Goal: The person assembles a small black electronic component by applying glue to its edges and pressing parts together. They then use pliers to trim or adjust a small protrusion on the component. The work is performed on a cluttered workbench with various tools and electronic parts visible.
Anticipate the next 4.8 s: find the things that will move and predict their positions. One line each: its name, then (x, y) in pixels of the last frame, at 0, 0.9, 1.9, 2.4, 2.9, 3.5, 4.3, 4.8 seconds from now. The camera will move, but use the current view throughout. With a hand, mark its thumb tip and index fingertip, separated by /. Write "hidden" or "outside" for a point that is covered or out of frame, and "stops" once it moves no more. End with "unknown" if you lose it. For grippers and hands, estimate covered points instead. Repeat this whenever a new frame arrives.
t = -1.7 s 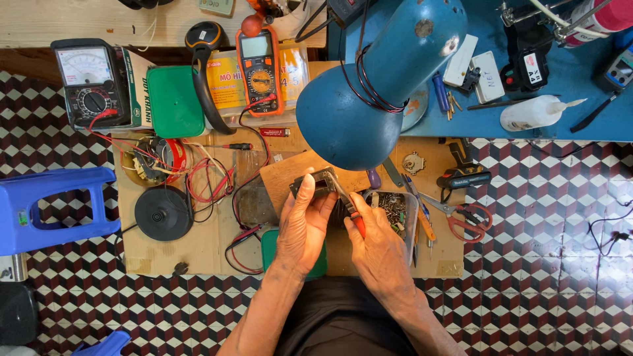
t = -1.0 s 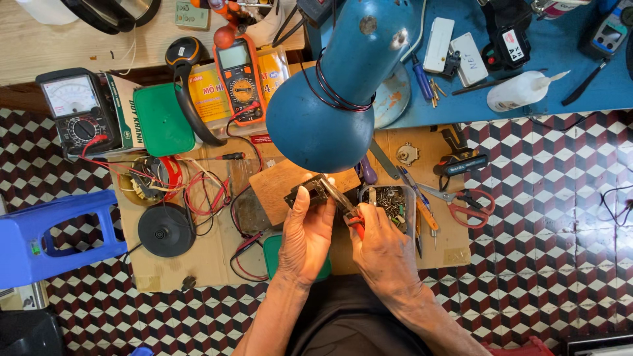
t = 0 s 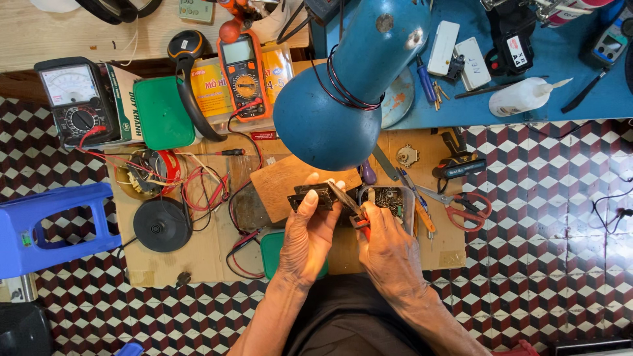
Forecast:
small black electronic component: (311, 197) (328, 199) (328, 176) (329, 175) (332, 174) (335, 178) (327, 180) (327, 180)
red-handled needle-nose pliers: (357, 214) (368, 245) (346, 216) (341, 213) (344, 210) (346, 212) (333, 221) (333, 221)
left hand: (311, 197)/(316, 180) (332, 185)/(339, 199) (300, 174)/(326, 162) (305, 172)/(325, 158) (311, 173)/(327, 159) (316, 178)/(331, 161) (290, 143)/(327, 167) (288, 145)/(326, 167)
right hand: (360, 233)/(367, 206) (368, 260)/(368, 268) (346, 226)/(332, 234) (343, 223)/(325, 230) (345, 219)/(327, 231) (347, 222)/(335, 237) (336, 230)/(329, 251) (336, 232)/(330, 253)

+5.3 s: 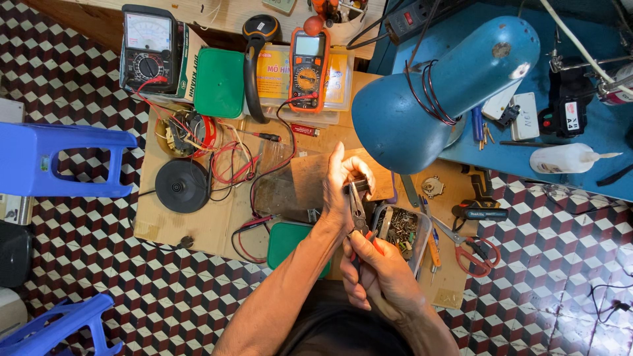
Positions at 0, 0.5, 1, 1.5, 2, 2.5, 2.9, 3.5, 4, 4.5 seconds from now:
red-handled needle-nose pliers: (361, 223) (361, 228) (361, 225) (361, 223) (376, 245) (367, 229) (368, 217) (365, 205) stops
left hand: (333, 144)/(362, 174) (334, 145)/(362, 178) (334, 145)/(361, 179) (334, 146)/(360, 175) (331, 141)/(362, 173) (332, 149)/(365, 173) (338, 152)/(368, 176) (344, 153)/(371, 177) (344, 153)/(370, 177) (343, 148)/(371, 176)

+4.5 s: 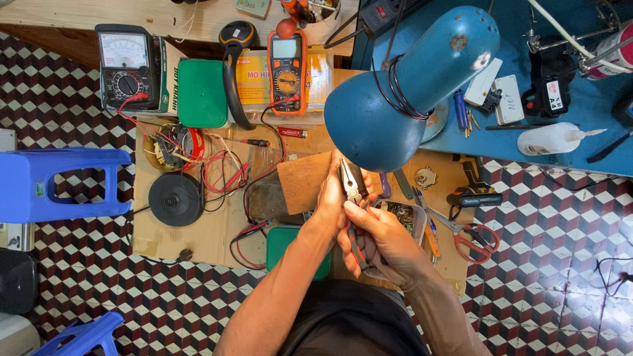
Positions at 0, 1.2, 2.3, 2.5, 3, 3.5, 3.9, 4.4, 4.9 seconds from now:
small black electronic component: (354, 179) (349, 180) (349, 185) (342, 190) (330, 193) (328, 188) (327, 190) (316, 194) (319, 190)
red-handled needle-nose pliers: (354, 203) (407, 245) (399, 236) (394, 236) (390, 241) (397, 249) stops
left hand: (331, 147)/(361, 173) (329, 165)/(357, 166) (326, 169)/(358, 166) (320, 170)/(358, 165) (317, 169)/(348, 175) (321, 176)/(351, 178) (305, 173)/(332, 181) (320, 195)/(327, 182) (319, 188)/(326, 181)
right hand: (353, 205)/(344, 227) (400, 254)/(383, 258) (394, 243)/(401, 247) (390, 243)/(404, 242) (386, 251)/(402, 242) (380, 196)/(375, 188) (327, 214)/(343, 200) (353, 270)/(357, 249) (498, 337)/(487, 317)

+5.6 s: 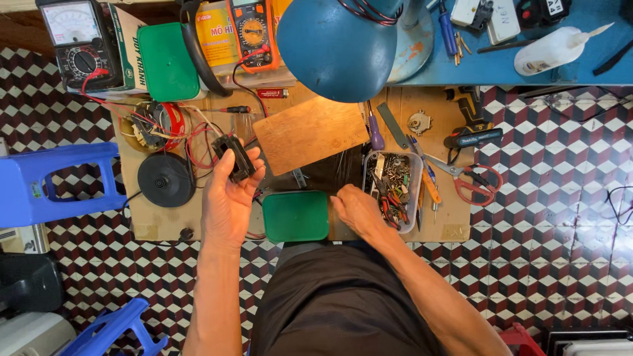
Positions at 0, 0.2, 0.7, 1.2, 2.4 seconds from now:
small black electronic component: (233, 158) (244, 165) (265, 149) (288, 136) (260, 230)
orange utility knife: (430, 187) (430, 187) (430, 187) (433, 181) (464, 173)
left hand: (226, 154)/(237, 146) (238, 164)/(247, 155) (260, 146)/(265, 137) (285, 134)/(291, 124) (253, 228)/(266, 217)
right hand: (334, 200)/(339, 199) (337, 186)/(335, 178) (463, 157)/(462, 157) (416, 185)/(416, 183) (387, 185)/(395, 189)

